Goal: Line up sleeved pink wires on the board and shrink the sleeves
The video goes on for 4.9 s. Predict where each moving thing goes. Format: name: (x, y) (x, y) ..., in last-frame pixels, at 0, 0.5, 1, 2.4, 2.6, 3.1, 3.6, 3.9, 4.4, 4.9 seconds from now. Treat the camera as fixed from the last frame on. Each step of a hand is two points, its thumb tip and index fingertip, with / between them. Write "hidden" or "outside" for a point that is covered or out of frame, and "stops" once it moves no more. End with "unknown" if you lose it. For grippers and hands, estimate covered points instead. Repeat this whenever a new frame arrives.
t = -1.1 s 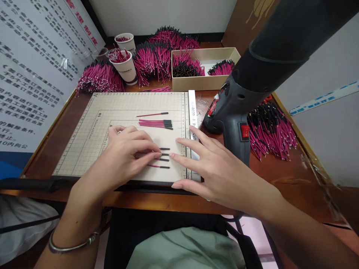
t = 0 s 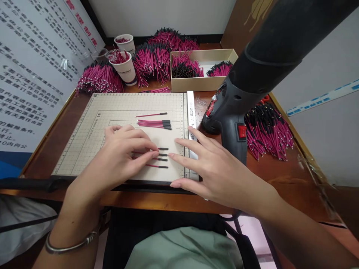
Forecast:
pink wire with black sleeve: hidden hidden hidden hidden hidden (156, 127) (155, 133) (155, 134) (155, 136) (155, 137)
right hand: (172, 184)/(169, 157) (171, 185)/(170, 158) (171, 186)/(170, 158) (175, 166)/(175, 142) (178, 158)/(177, 134) (175, 152)/(174, 130) (177, 163)/(171, 139) stops

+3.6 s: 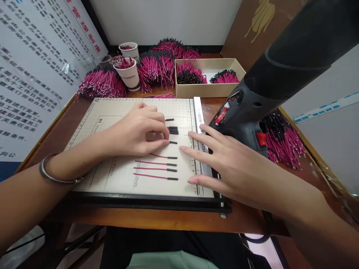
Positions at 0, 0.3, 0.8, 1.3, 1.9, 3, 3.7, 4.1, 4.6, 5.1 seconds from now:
left hand: (168, 140)/(163, 144) (168, 141)/(162, 145) (169, 143)/(164, 146) (170, 145)/(164, 148) (170, 145)/(164, 147) (169, 147)/(164, 149) (170, 139)/(165, 142) (169, 131)/(165, 136) (171, 133)/(166, 137) (171, 135)/(166, 140)
right hand: (189, 175)/(179, 147) (186, 174)/(178, 146) (185, 173)/(178, 145) (186, 176)/(178, 147) (187, 175)/(179, 148) (187, 176)/(179, 148) (187, 173)/(180, 146) (188, 165)/(184, 137) (186, 164)/(182, 139) (185, 165)/(181, 139)

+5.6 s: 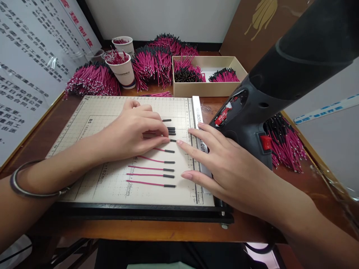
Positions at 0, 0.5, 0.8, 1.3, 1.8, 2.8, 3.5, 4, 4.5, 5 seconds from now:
left hand: (168, 138)/(163, 142) (168, 139)/(161, 144) (167, 140)/(162, 143) (166, 131)/(162, 135) (165, 124)/(162, 128) (167, 132)/(162, 137) (168, 130)/(163, 136) (170, 130)/(162, 136) (169, 131)/(162, 136) (165, 122)/(160, 127)
right hand: (183, 171)/(178, 141) (183, 171)/(179, 143) (184, 170)/(179, 140) (180, 158)/(182, 131) (185, 163)/(180, 133) (180, 168)/(175, 133) (181, 167)/(177, 137) (183, 168)/(176, 138) (181, 169)/(180, 142) (184, 166)/(184, 149)

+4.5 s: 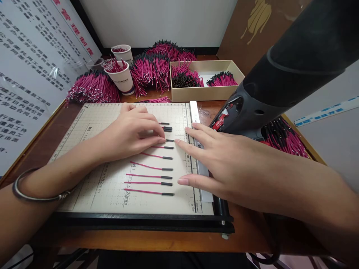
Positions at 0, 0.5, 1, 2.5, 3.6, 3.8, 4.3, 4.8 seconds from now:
left hand: (166, 138)/(160, 142) (162, 128)/(158, 133) (163, 128)/(159, 134) (167, 131)/(163, 138) (163, 126)/(157, 131) (163, 125)/(157, 130) (164, 127)/(159, 133) (164, 126)/(160, 133)
right hand: (179, 177)/(178, 148) (181, 174)/(182, 155) (178, 175)/(180, 154) (176, 174)/(173, 136) (174, 167)/(175, 131) (173, 168)/(175, 133) (172, 166)/(176, 135) (173, 167)/(176, 139)

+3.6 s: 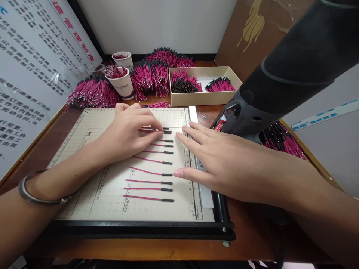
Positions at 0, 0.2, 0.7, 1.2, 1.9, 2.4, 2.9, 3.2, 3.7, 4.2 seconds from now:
right hand: (173, 172)/(175, 136) (172, 173)/(174, 138) (172, 171)/(175, 140) (173, 172)/(175, 143) (174, 172)/(175, 143) (175, 171)/(173, 141) (174, 167)/(173, 139) (175, 171)/(172, 139) (168, 165)/(175, 139) (169, 165)/(172, 140)

